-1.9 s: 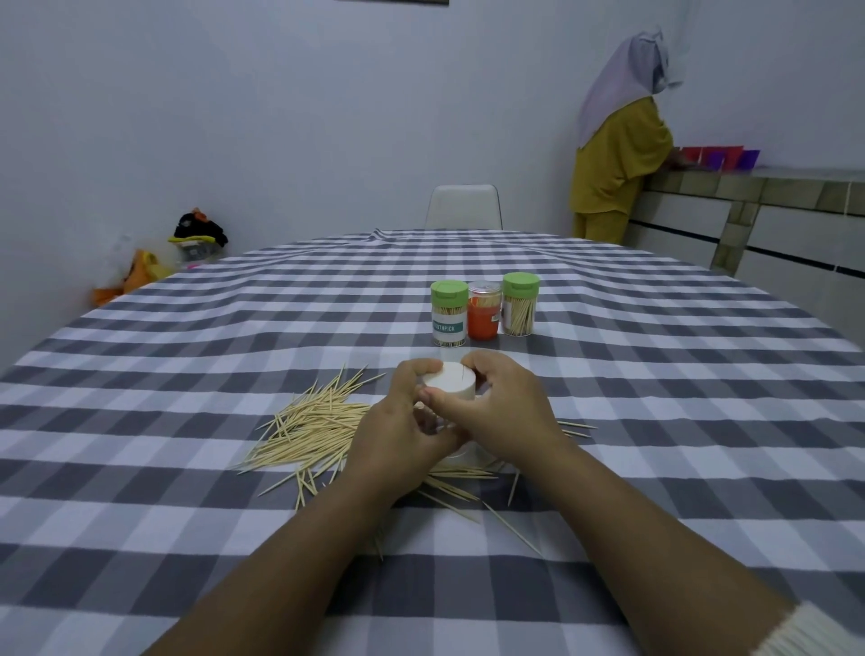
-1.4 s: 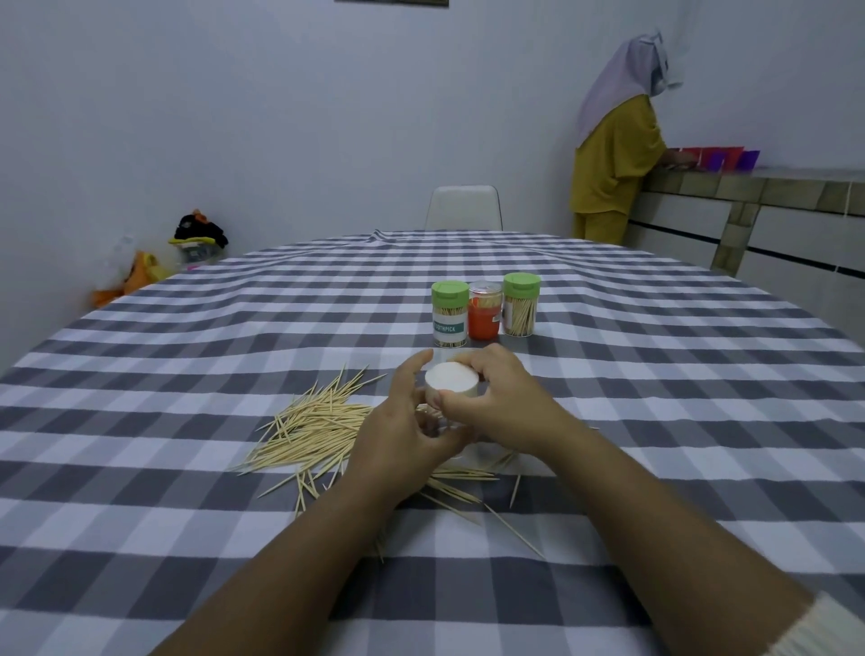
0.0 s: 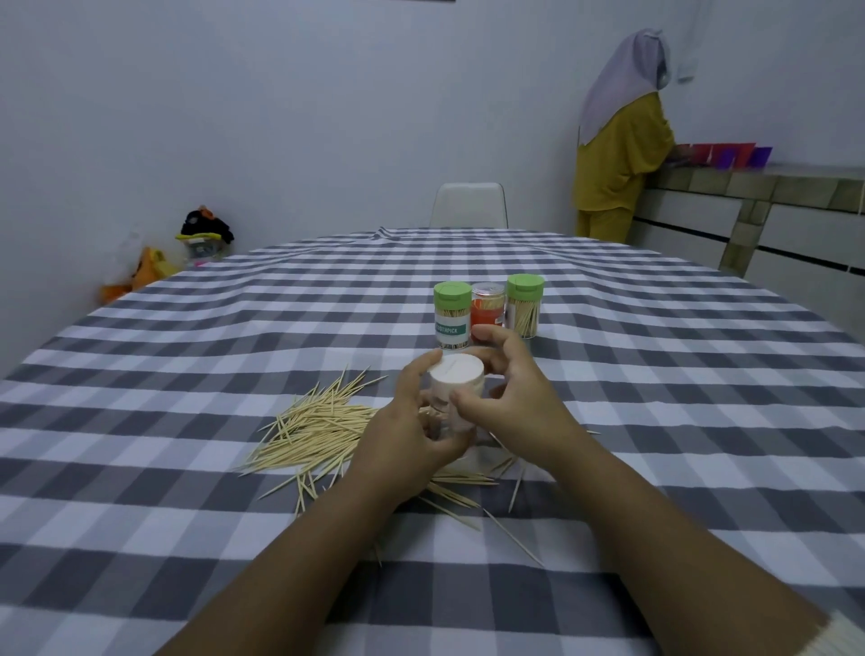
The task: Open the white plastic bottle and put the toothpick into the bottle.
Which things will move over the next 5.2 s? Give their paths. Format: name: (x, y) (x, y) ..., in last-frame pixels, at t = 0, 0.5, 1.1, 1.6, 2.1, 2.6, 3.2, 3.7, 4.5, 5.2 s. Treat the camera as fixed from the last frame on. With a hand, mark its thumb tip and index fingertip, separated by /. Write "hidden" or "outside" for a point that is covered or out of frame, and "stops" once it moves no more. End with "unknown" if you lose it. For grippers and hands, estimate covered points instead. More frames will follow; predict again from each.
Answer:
clear plastic toothpick bottle: (453, 403) (464, 405) (445, 411) (439, 410) (438, 410) (432, 409) (424, 407) (422, 408) (425, 408) (447, 411)
white plastic lid: (457, 372) (562, 387) (566, 397) stops
bunch of wooden toothpicks: hidden (530, 432) (495, 419) (502, 422) (486, 417) (486, 420) (479, 412) (459, 406) (467, 400) (508, 320)
left hand: (476, 433)/(439, 346) (485, 428)/(455, 354) (464, 436)/(433, 366) (462, 434)/(427, 362) (460, 438)/(432, 365) (450, 434)/(425, 361) (442, 429)/(416, 361) (440, 429)/(414, 361) (444, 431)/(416, 360) (467, 433)/(440, 358)
right hand: (447, 391)/(471, 324) (552, 385)/(568, 380) (528, 431)/(493, 426) (540, 428)/(520, 417) (507, 422)/(488, 417) (513, 481)/(481, 451) (472, 443)/(477, 399) (473, 427)/(468, 412) (487, 416)/(482, 394) (508, 308)/(496, 300)

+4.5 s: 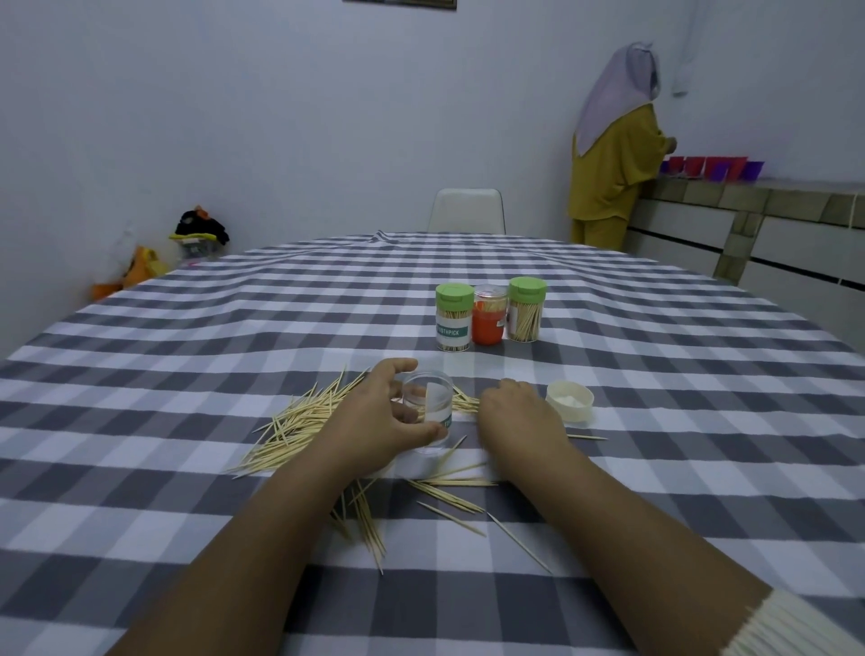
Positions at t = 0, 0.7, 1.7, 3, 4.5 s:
clear plastic toothpick bottle: (427, 408) (450, 412) (444, 414) (444, 416) (434, 414)
bunch of wooden toothpicks: (469, 402) (514, 320) (443, 406) (444, 407) hidden
bunch of wooden toothpicks: hidden hidden hidden (404, 403) (431, 389)
left hand: (447, 432)/(419, 360) (471, 435)/(443, 358) (465, 432)/(439, 361) (373, 412)/(388, 403) (430, 366)/(432, 352)
right hand: (490, 418)/(484, 395) (514, 307)/(503, 299) (448, 376)/(451, 346) (432, 439)/(436, 376) (410, 431)/(424, 379)

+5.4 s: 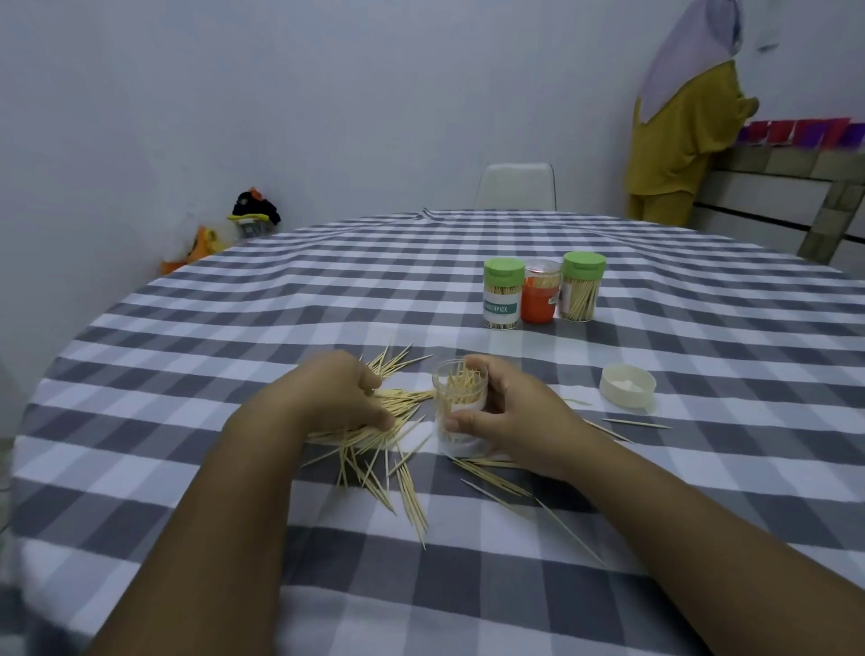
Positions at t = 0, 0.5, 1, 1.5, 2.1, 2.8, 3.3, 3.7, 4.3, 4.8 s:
bunch of wooden toothpicks: (393, 400) (411, 396) (411, 318) (407, 309) (472, 355) hidden hidden hidden hidden hidden
bunch of wooden toothpicks: hidden hidden hidden hidden hidden (380, 408) (406, 395) (417, 368) (401, 289) (469, 345)
left hand: (394, 421)/(382, 381) (388, 386)/(391, 391) (413, 325)/(410, 302) (401, 293)/(405, 270) (475, 350)/(480, 335) (405, 358)/(405, 344) (381, 399)/(398, 393) (393, 386)/(403, 383) (410, 294)/(412, 270) (476, 350)/(486, 332)

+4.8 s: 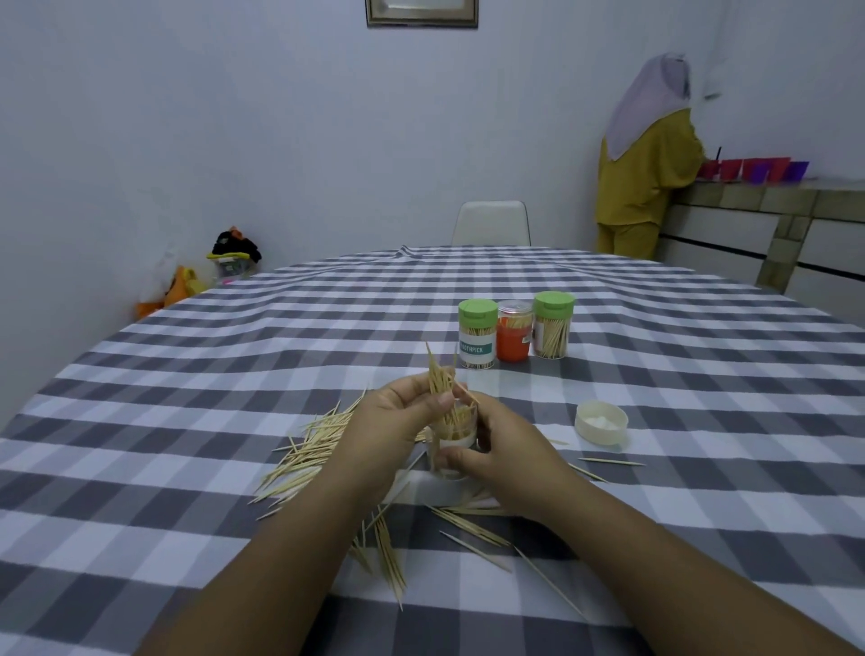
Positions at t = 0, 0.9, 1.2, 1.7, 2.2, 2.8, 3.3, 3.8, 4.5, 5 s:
bunch of wooden toothpicks: hidden hidden hidden hidden (355, 418) (387, 425) (372, 392) (390, 353) (444, 412) hidden
left hand: (451, 396)/(460, 378) (475, 408)/(484, 393) (448, 383)/(448, 360) (420, 369)/(429, 375) (333, 413)/(348, 409) (352, 453)/(359, 445) (350, 406)/(366, 374) (390, 349)/(396, 328) (442, 379)/(457, 371) (462, 396)/(467, 388)
right hand: (428, 455)/(437, 397) (435, 440)/(438, 394) (434, 450)/(443, 392) (431, 453)/(449, 383) (422, 459)/(439, 385) (422, 459)/(441, 384) (421, 461)/(438, 387) (417, 462)/(434, 389) (421, 457)/(426, 402) (428, 455)/(428, 403)

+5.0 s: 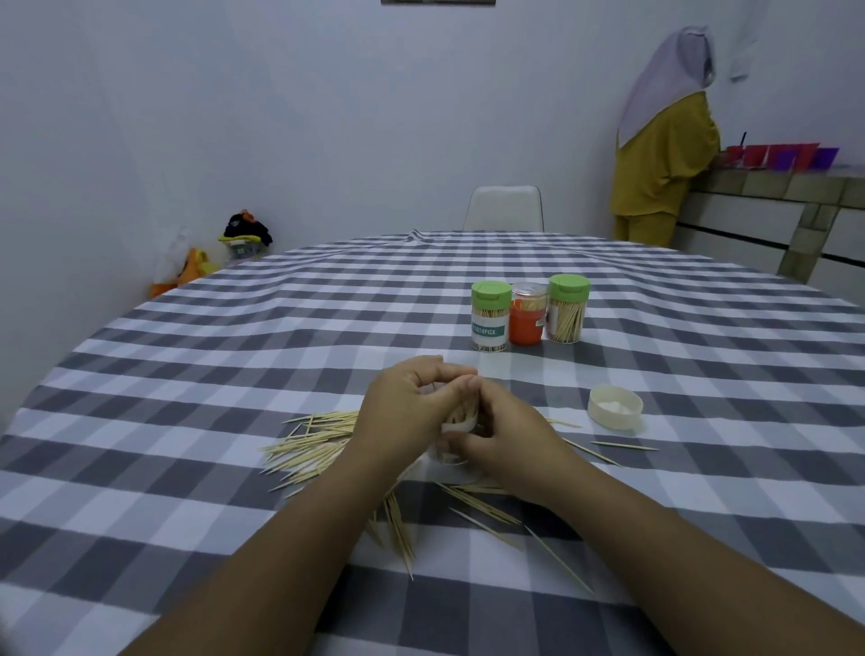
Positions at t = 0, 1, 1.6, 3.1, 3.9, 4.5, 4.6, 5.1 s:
clear plastic toothpick bottle: (457, 425) (451, 424) (450, 424) (455, 425) (456, 423) (447, 426) (439, 430) (432, 436)
bunch of wooden toothpicks: hidden (400, 409) (404, 397) (454, 370) (462, 402) hidden hidden hidden
bunch of wooden toothpicks: hidden hidden hidden hidden hidden (341, 452) (341, 452) (360, 438)
left hand: (474, 375)/(480, 367) (379, 423)/(381, 419) (374, 421)/(380, 407) (454, 365)/(468, 355) (469, 375)/(471, 354) (403, 363)/(409, 360) (380, 376)/(387, 368) (357, 466)/(372, 456)
right hand: (438, 433)/(440, 382) (436, 444)/(448, 372) (433, 444)/(447, 372) (434, 442)/(436, 386) (438, 437)/(437, 379) (440, 464)/(432, 395) (432, 469)/(423, 398) (423, 473)/(418, 398)

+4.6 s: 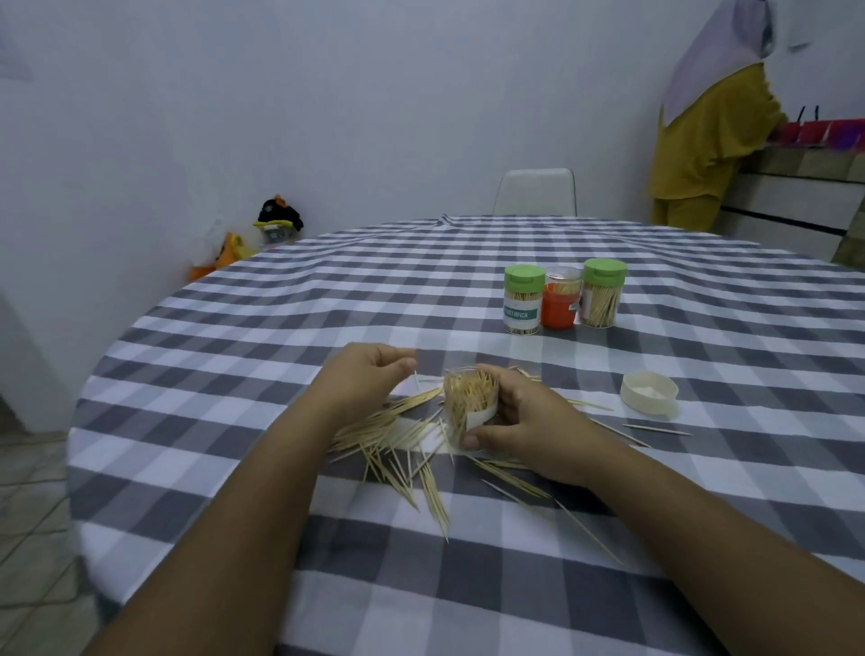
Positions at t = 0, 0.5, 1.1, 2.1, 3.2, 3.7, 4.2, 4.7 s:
clear plastic toothpick bottle: (470, 408) (463, 413) (462, 413) (472, 405) (487, 397) (491, 397) (492, 395) (480, 401)
bunch of wooden toothpicks: (372, 427) (395, 412) (403, 405) (433, 303) (492, 373) hidden hidden hidden
left hand: (414, 355)/(419, 348) (392, 439)/(405, 431) (364, 422)/(388, 403) (437, 313)/(444, 295) (480, 376)/(488, 341) (506, 403)/(509, 368) (501, 407)/(506, 374) (360, 387)/(373, 370)
right hand: (463, 445)/(455, 377) (454, 448)/(450, 378) (454, 447)/(448, 379) (460, 434)/(461, 369) (496, 406)/(497, 338) (481, 369)/(469, 328) (473, 390)/(481, 321) (476, 417)/(485, 341)

